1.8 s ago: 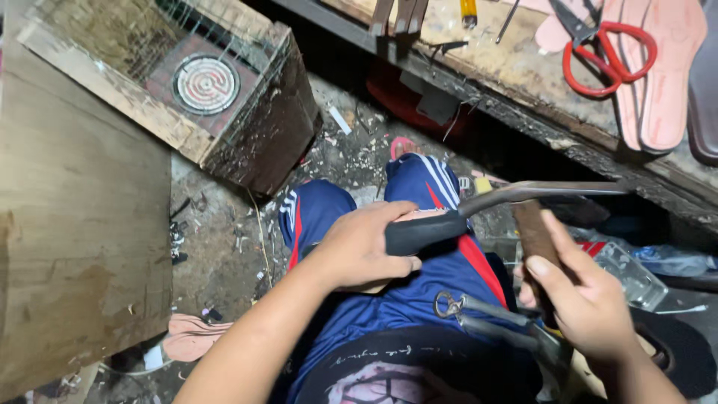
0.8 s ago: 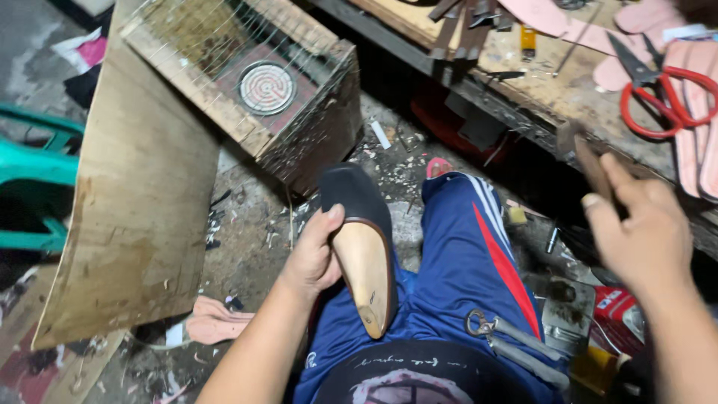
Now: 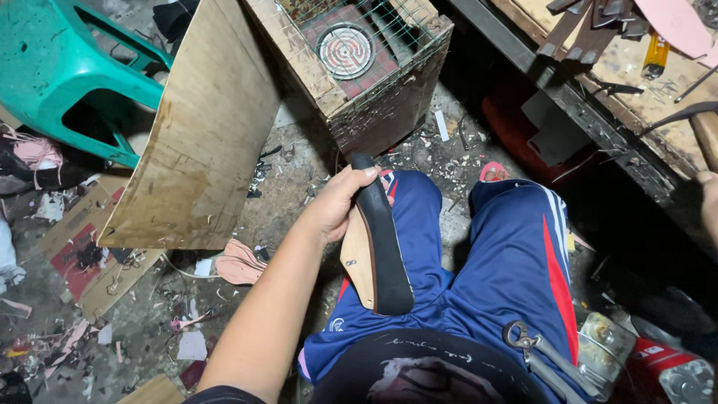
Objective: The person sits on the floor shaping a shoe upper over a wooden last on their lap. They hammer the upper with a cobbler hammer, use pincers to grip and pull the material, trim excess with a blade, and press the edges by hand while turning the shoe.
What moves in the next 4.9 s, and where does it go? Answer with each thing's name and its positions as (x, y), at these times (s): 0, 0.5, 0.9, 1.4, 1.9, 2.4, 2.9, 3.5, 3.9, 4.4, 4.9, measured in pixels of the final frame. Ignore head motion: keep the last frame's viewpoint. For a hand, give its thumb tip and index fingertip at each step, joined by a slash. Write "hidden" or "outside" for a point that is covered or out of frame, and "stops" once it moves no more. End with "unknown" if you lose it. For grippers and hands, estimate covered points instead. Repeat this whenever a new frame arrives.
black shoe on wooden last: (376, 241) (362, 199) (411, 251) (439, 255) (416, 211) (440, 215) (436, 230) (450, 223) (431, 195) (371, 172) (368, 176)
gray-handled pincers: (545, 361) (546, 354) (466, 290) (481, 333) (462, 293) (480, 310) (474, 310) (483, 293) (521, 263) (703, 79) (686, 80)
left hand: (371, 171)/(375, 175) (334, 152)/(369, 126) (399, 217)/(444, 202) (453, 263)/(473, 234) (430, 229)/(448, 211) (450, 217)/(467, 205) (450, 247)/(466, 221) (466, 230)/(486, 224) (452, 173)/(465, 156) (365, 147)/(367, 132) (341, 130)/(352, 123)
right hand: (658, 157)/(682, 161) (529, 364)/(544, 341) (473, 330)/(449, 285) (470, 328)/(447, 320) (424, 276)/(438, 294) (457, 274)/(451, 300) (441, 284)/(450, 304) (455, 283)/(468, 295) (496, 251)/(503, 257) (625, 77)/(656, 60) (629, 99)/(642, 91)

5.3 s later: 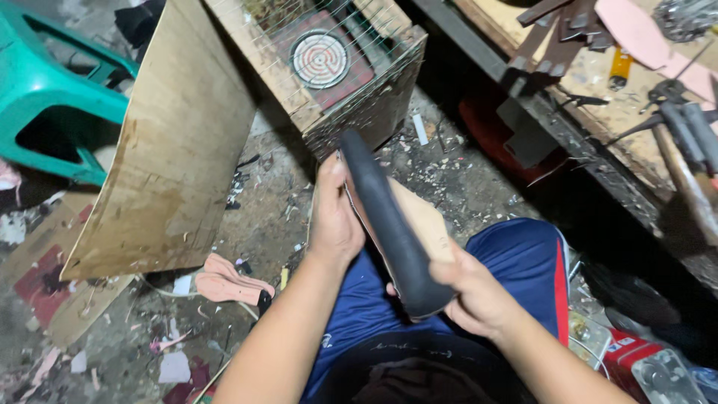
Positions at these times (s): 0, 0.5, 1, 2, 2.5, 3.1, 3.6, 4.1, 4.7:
black shoe on wooden last: (395, 228) (360, 254) (354, 243) (343, 243) stops
black strap with brown edges: hidden hidden hidden hidden hidden (477, 101) (430, 151) (408, 201) (394, 212)
left hand: (334, 170)/(356, 151) (353, 195)/(355, 179) (344, 185)/(341, 169) unknown
right hand: (435, 276)/(405, 241) (622, 390)/(647, 282) (606, 123)/(615, 64) (501, 96)/(508, 72) (517, 174)/(523, 148) (555, 179)/(560, 136) (546, 216)/(540, 160) (519, 215)/(526, 202) (449, 208)/(437, 208)

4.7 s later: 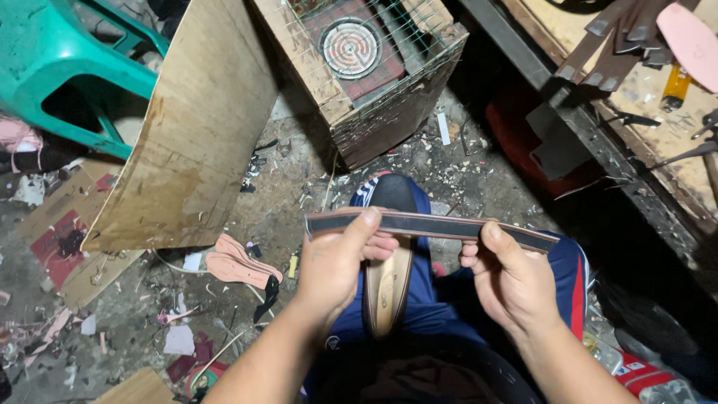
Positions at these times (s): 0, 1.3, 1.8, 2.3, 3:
black shoe on wooden last: (389, 258) (432, 311) (525, 283) (536, 290) (506, 271)
black strap with brown edges: (432, 226) (414, 325) (484, 282) (492, 243) (480, 240)
left hand: (372, 213)/(384, 217) (382, 287)/(427, 287) (480, 292)/(470, 202) (486, 296)/(497, 218) (485, 288)/(481, 232)
right hand: (491, 228)/(477, 225) (452, 307)/(439, 291) (488, 312)/(475, 276) (508, 246)/(504, 236) (496, 245)/(491, 234)

